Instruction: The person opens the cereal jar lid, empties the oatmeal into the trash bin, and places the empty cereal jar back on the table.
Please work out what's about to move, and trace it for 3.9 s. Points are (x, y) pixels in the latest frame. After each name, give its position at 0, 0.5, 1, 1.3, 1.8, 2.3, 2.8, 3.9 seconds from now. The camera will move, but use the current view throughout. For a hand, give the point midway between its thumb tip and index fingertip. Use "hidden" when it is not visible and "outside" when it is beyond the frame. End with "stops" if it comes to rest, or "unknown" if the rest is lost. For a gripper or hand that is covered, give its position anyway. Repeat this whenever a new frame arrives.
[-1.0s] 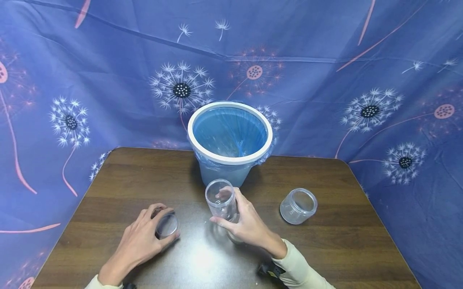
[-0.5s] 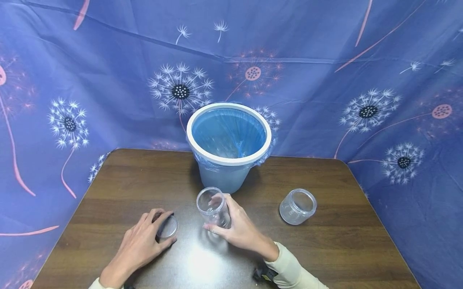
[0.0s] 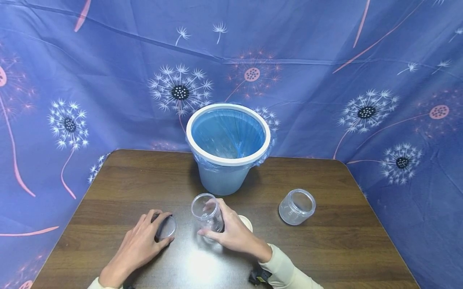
tall clear plastic jar: (208, 216) (203, 221) (200, 224) (199, 226) (197, 228) (198, 228) (196, 229) (203, 223)
small clear plastic jar: (164, 229) (163, 226) (163, 215) (169, 215) (177, 221) (178, 222) (172, 222) (165, 223)
left hand: (174, 227) (174, 223) (178, 212) (183, 214) (191, 220) (191, 221) (189, 221) (176, 220)
right hand: (205, 220) (202, 226) (200, 230) (199, 231) (197, 234) (197, 235) (195, 234) (204, 227)

